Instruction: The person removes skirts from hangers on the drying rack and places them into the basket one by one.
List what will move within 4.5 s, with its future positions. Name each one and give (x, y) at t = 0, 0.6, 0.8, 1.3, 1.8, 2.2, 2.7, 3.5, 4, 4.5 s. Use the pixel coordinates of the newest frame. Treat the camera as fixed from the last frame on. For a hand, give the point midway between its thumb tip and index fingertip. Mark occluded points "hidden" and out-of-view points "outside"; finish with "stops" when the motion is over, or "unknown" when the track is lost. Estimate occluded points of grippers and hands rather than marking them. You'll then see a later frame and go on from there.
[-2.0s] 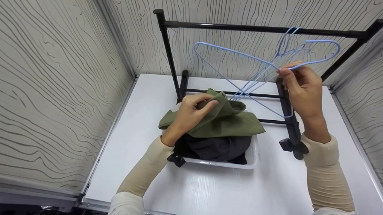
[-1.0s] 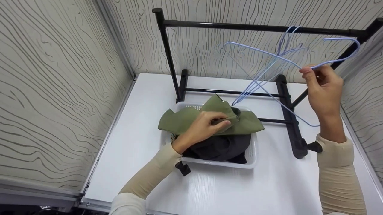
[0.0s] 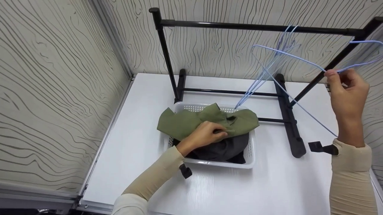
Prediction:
light blue wire hanger: (314, 81) (329, 84) (335, 85) (346, 89) (339, 86) (330, 83) (321, 76) (317, 70) (315, 68) hidden
left hand: (232, 138) (227, 144) (229, 146) (228, 145) (229, 146) (229, 147) (229, 147) (231, 144) (230, 134) unknown
right hand: (332, 77) (348, 81) (355, 83) (371, 85) (360, 87) (345, 81) (339, 71) (336, 65) (335, 67) unknown

